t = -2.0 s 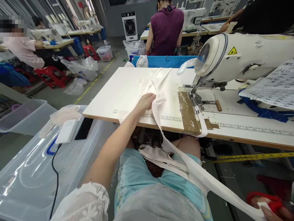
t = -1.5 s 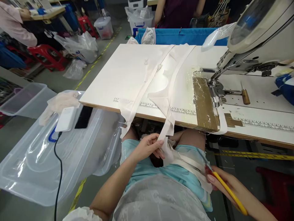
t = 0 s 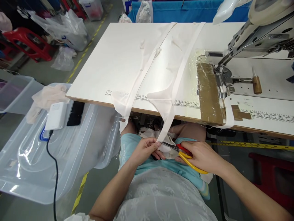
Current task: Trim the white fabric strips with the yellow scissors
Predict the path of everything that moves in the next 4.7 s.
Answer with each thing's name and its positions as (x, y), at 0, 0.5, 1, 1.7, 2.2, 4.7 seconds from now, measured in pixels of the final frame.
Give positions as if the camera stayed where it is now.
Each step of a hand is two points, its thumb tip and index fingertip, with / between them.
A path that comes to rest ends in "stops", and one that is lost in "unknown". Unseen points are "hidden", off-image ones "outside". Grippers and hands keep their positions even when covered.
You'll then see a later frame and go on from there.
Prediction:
yellow and red scissors: (185, 155) (180, 155) (192, 165) (191, 161) (186, 156) (224, 179)
white fabric strip: (177, 83) (177, 84) (178, 84) (157, 87) (160, 84) (189, 155)
left hand: (164, 142)/(162, 147) (165, 144)/(163, 148) (159, 129)/(157, 125) (165, 146)/(164, 148) (165, 142)/(164, 148) (162, 145)/(161, 147)
right hand: (174, 153)/(188, 155) (171, 151)/(184, 153) (180, 161)/(193, 165) (179, 159)/(189, 163) (176, 158)/(187, 159) (210, 174)/(215, 175)

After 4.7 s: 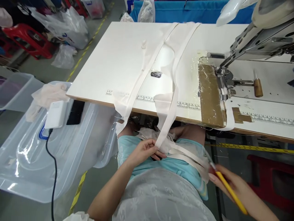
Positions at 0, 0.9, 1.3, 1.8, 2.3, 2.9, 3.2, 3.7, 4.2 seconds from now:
yellow and red scissors: (223, 181) (182, 159) (182, 159) (179, 157) (194, 162) (191, 163) (194, 162) (189, 160) (188, 161)
white fabric strip: (188, 157) (169, 154) (169, 154) (166, 152) (173, 148) hidden hidden hidden hidden
white fabric strip: (175, 83) (175, 83) (176, 83) (178, 81) (176, 82) (158, 84) (161, 83) (162, 81) (164, 79)
left hand: (162, 146)/(161, 148) (163, 148)/(161, 152) (163, 148)/(160, 153) (163, 147)/(160, 152) (157, 128)/(158, 130) (170, 155)/(171, 155) (172, 149)/(169, 153) (167, 145)/(165, 149) (167, 145)/(165, 151)
right hand: (209, 176)/(214, 177) (172, 159)/(186, 159) (172, 159)/(187, 160) (170, 155)/(183, 158) (182, 158)/(192, 163) (179, 162)/(189, 166) (183, 163)/(188, 165) (177, 162)/(189, 162) (176, 162)/(191, 163)

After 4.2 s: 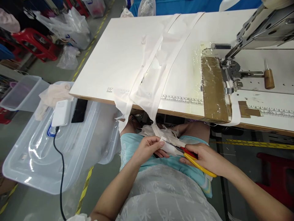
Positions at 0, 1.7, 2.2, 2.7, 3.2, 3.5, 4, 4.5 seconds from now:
yellow and red scissors: (190, 158) (237, 132) (144, 75) (216, 114) outside (289, 153) (201, 163) (195, 163)
white fabric strip: (164, 74) (193, 159) (194, 157) (200, 159) (209, 155) (210, 155) (182, 150) (176, 149)
white fabric strip: hidden (170, 77) (176, 60) (172, 80) (180, 78) (182, 74) (181, 79) (173, 85)
left hand: (168, 141)/(166, 147) (171, 134)/(168, 138) (174, 134)/(170, 138) (178, 134)/(174, 137) (187, 136)/(183, 139) (186, 132)/(179, 138) (173, 143)/(170, 145) (168, 147)/(165, 152)
right hand: (177, 158)/(193, 159) (208, 125)/(205, 119) (147, 78)/(142, 74) (228, 103)/(217, 104) outside (265, 141)/(266, 146) (190, 163)/(202, 164) (182, 166)/(198, 165)

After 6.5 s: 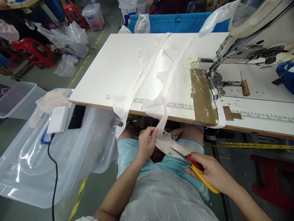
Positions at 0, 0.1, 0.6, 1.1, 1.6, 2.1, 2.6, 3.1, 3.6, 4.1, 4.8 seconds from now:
yellow and red scissors: (195, 168) (197, 167) (195, 165) (187, 161) (182, 158) (180, 157) (180, 157) (178, 153) (198, 162) (218, 172) (180, 151)
white fabric strip: (165, 89) (162, 91) (137, 148) (139, 141) (138, 139) (138, 138) (138, 137) (139, 139) (212, 154) (179, 147) (160, 146)
left hand: (155, 129)/(156, 132) (148, 134)/(149, 136) (168, 151)/(168, 153) (159, 146)/(157, 152) (160, 145)/(160, 152) (160, 145)/(159, 153) (160, 145)/(160, 153) (170, 150)/(167, 148) (142, 132)/(145, 131) (157, 146)/(160, 155) (158, 146)/(156, 150)
right hand: (183, 166)/(198, 170) (185, 166)/(200, 170) (183, 165)/(193, 170) (175, 162)/(186, 165) (172, 161)/(184, 160) (170, 161)/(184, 159) (170, 159)/(184, 158) (166, 151)/(173, 153) unknown

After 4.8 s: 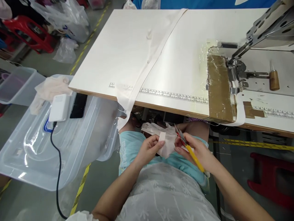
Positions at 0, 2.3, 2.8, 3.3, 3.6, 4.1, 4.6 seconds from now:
yellow and red scissors: (189, 148) (180, 159) (170, 140) (173, 152) (190, 149) (195, 154) (188, 155)
white fabric strip: (166, 141) (184, 142) (184, 142) hidden hidden hidden hidden
white fabric strip: (146, 66) hidden (148, 63) (148, 70) (147, 74) (145, 76) (145, 76)
right hand: (176, 147)/(180, 147) (170, 158)/(180, 160) (157, 142)/(159, 140) (175, 151)/(177, 151) (179, 146)/(185, 147) (184, 155)/(191, 158) (178, 157)/(189, 158)

